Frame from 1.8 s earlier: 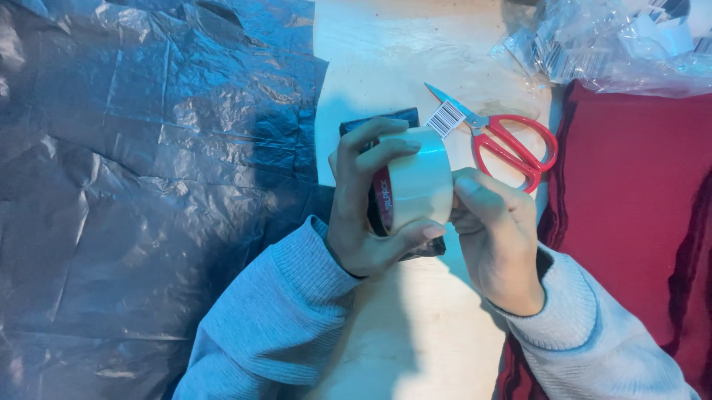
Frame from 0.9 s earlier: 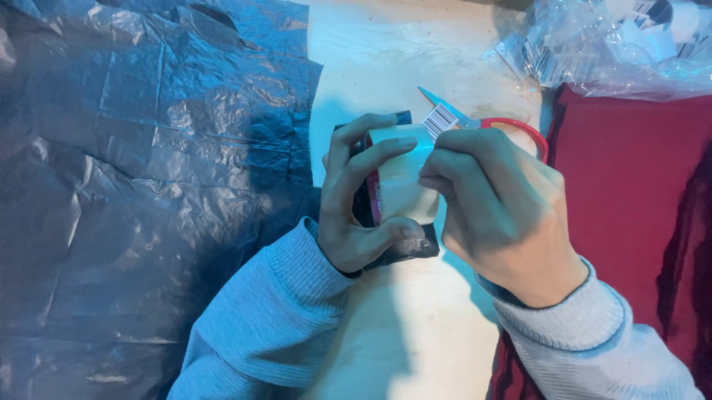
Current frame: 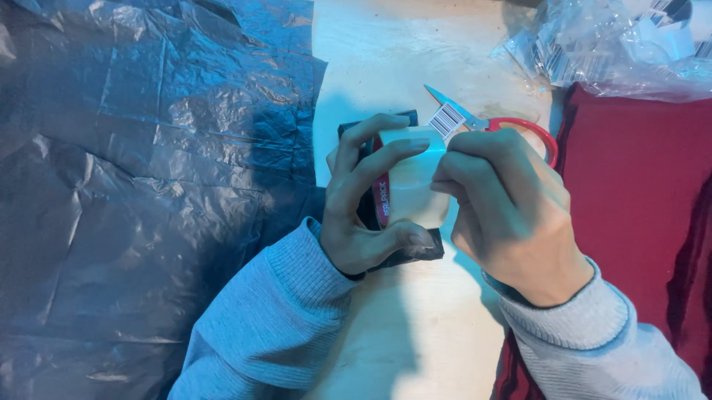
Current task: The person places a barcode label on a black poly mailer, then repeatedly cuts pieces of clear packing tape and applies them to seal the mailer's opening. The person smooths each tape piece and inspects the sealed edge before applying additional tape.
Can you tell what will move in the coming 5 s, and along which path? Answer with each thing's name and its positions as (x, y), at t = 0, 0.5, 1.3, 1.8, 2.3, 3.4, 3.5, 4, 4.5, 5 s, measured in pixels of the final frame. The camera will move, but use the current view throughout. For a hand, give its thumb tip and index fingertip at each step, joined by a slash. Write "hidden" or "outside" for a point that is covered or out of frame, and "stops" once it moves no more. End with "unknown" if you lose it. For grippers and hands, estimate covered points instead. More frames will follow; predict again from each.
clear packing tape roll: (412, 180) (409, 179) (410, 179) (411, 179) (409, 184) (419, 205) (420, 205) (424, 207) (420, 216) (416, 210)
left hand: (423, 240)/(418, 144) (422, 238)/(415, 149) (424, 241)/(412, 150) (430, 244)/(414, 146) (434, 252)/(417, 159) (452, 251)/(426, 164) (453, 254)/(427, 164) (458, 255)/(427, 161) (446, 255)/(432, 159) (445, 249)/(426, 142)
right hand: (454, 163)/(448, 171) (437, 190)/(431, 180) (435, 182)/(433, 172) (451, 193)/(426, 182) (440, 174)/(438, 177) (482, 129)/(457, 149) (486, 133)/(460, 152) (477, 120)/(469, 139) (442, 113)/(446, 127) (500, 162)/(513, 119)

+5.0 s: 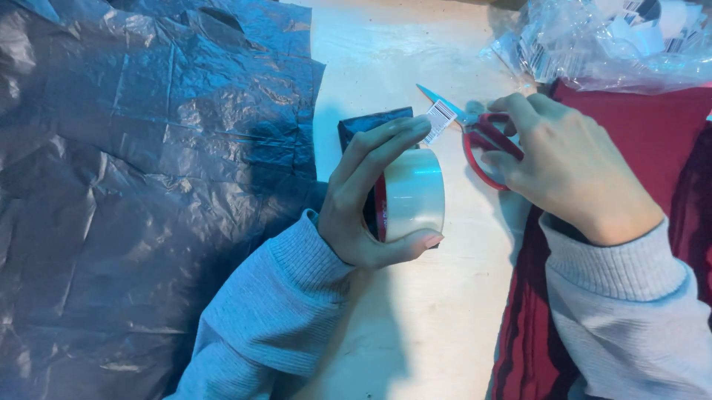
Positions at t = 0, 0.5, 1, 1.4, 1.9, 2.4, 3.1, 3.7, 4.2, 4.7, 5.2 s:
red-handled scissors: (481, 131) (520, 129) (548, 132) (525, 169) (507, 167) (514, 166) (474, 124) (475, 131) stops
cut piece of clear tape: hidden hidden hidden hidden hidden (416, 118) (377, 94) (372, 102) (357, 111) (376, 126) (333, 116)
left hand: (438, 234)/(417, 135) (440, 236)/(423, 133) (446, 238)/(428, 129) (441, 240)/(425, 128) (440, 243)/(425, 128) (438, 244)/(417, 120) (439, 247)/(375, 107) (439, 254)/(372, 114) (435, 252)/(363, 116) (437, 258)/(374, 133) (364, 232)/(338, 118)
right hand: (488, 156)/(499, 115) (538, 167)/(529, 103) (538, 194)/(551, 101) (536, 244)/(505, 149) (519, 224)/(477, 159) (523, 199)/(490, 160) (481, 132)/(494, 116) (419, 174)/(423, 165) (432, 157)/(433, 163) (422, 149)/(432, 149) (422, 209)/(444, 133)

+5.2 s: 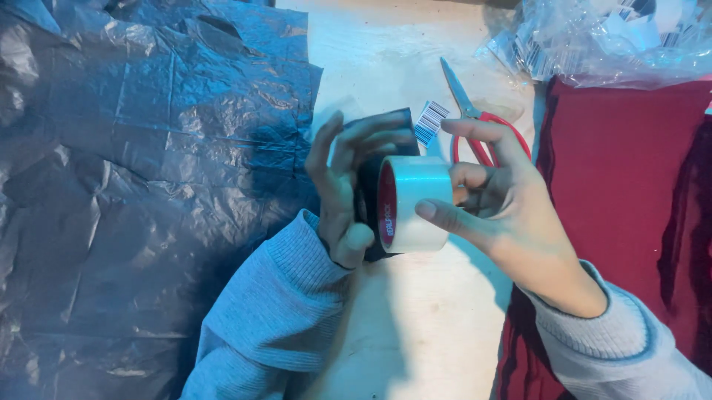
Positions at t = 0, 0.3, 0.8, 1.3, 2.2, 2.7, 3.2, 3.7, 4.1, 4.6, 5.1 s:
clear packing tape roll: (415, 204) (418, 205) (429, 36) (437, 26) stops
black poly mailer package: (374, 181) (380, 177) (391, 184) (396, 186) (390, 184) (390, 159) (397, 130) (391, 129) stops
cut piece of clear tape: (333, 119) (303, 88) (314, 85) (326, 87) (458, 89) (482, 88) (502, 70) (502, 73) (399, 172) (395, 167) (392, 165)
left hand: (365, 233)/(337, 121) (375, 159)/(304, 93) (379, 157)/(324, 94) (372, 150)/(393, 115) (379, 160)/(352, 108) (375, 153)/(315, 104) (394, 159)/(387, 107) (387, 158)/(390, 117) (365, 188)/(391, 119) (361, 189)/(390, 118) (366, 171)/(389, 116)
right hand: (422, 209)/(443, 133) (423, 207)/(437, 117) (452, 84)/(432, 3) (390, 64)/(411, 99) (406, 150)/(452, 98) (402, 152)/(480, 99) (419, 144)/(491, 80) (425, 142)/(488, 85) (426, 158)/(430, 168) (420, 154)/(423, 165) (416, 151)/(421, 163)

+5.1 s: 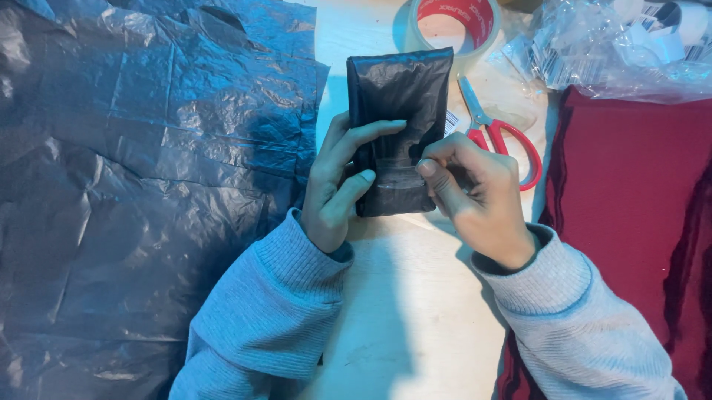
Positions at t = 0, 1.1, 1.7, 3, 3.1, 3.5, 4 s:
black poly mailer package: (397, 133) (392, 132) (387, 124) (381, 129) (382, 130) (389, 141) (397, 144)
cut piece of clear tape: (398, 174) (394, 174) (394, 176) (390, 177) (386, 177) (384, 172) (389, 170)
left hand: (370, 180)/(397, 123) (368, 156)/(392, 120) (366, 160)/(390, 123) (374, 156)/(378, 126) (368, 154)/(380, 127) (350, 148)/(389, 133) (399, 172)/(397, 134)
right hand: (423, 160)/(428, 173) (406, 180)/(429, 176) (410, 182)/(449, 140) (395, 198)/(404, 166) (402, 200)/(396, 169) (410, 202)/(397, 181) (416, 209)/(396, 181)

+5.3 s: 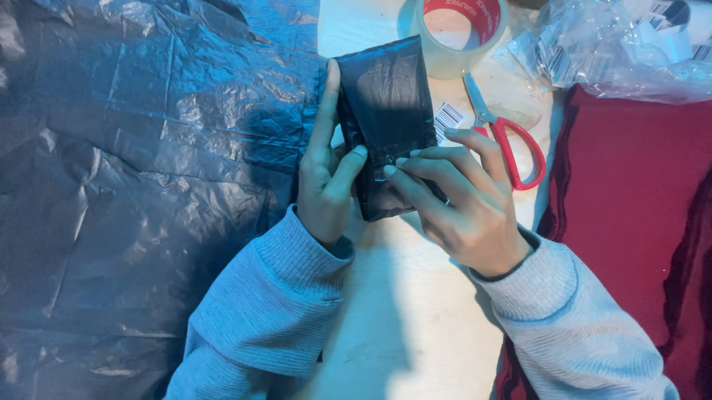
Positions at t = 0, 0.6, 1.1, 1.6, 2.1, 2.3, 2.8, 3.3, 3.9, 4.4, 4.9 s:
black poly mailer package: (389, 128) (389, 125) (394, 122) (398, 120) (397, 122) (396, 120) (397, 121) (396, 122) (413, 104) (428, 149) (411, 146)
left hand: (363, 146)/(329, 69) (391, 155)/(324, 70) (400, 162)/(328, 67) (407, 163)/(335, 65) (404, 160)/(335, 66) (401, 160)/(334, 65) (396, 158)/(339, 69) (391, 156)/(339, 70) (373, 146)/(348, 77) (402, 160)/(402, 133) (351, 127)/(335, 79)
right hand: (411, 187)/(393, 175) (408, 198)/(397, 169) (412, 172)/(437, 101) (426, 164)/(442, 103) (412, 169)/(439, 104) (414, 163)/(441, 101) (413, 161)/(443, 104) (410, 164)/(445, 108) (479, 146)/(524, 73) (439, 143)/(462, 117) (462, 141)/(455, 119)

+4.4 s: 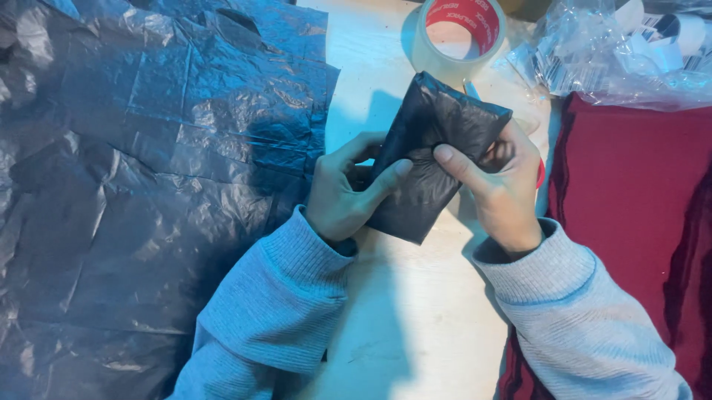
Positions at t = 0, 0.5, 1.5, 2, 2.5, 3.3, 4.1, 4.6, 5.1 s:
black poly mailer package: (429, 156) (414, 153) (406, 154) (388, 139) (415, 141) (419, 147) (433, 153) (434, 158) (429, 155)
left hand: (405, 166)/(405, 140) (356, 135)/(342, 90) (360, 134)/(380, 104) (361, 175)/(391, 127) (402, 170)/(362, 84) (398, 180)/(372, 87) (407, 181)/(393, 102) (410, 177)/(399, 105) (405, 177)/(421, 133)
right hand: (441, 151)/(463, 126) (462, 149)/(455, 128) (435, 168)/(424, 142) (452, 162)/(424, 133) (429, 169)/(441, 113) (411, 189)/(438, 99) (418, 177)/(445, 108) (421, 174)/(438, 112) (417, 176)/(436, 100)

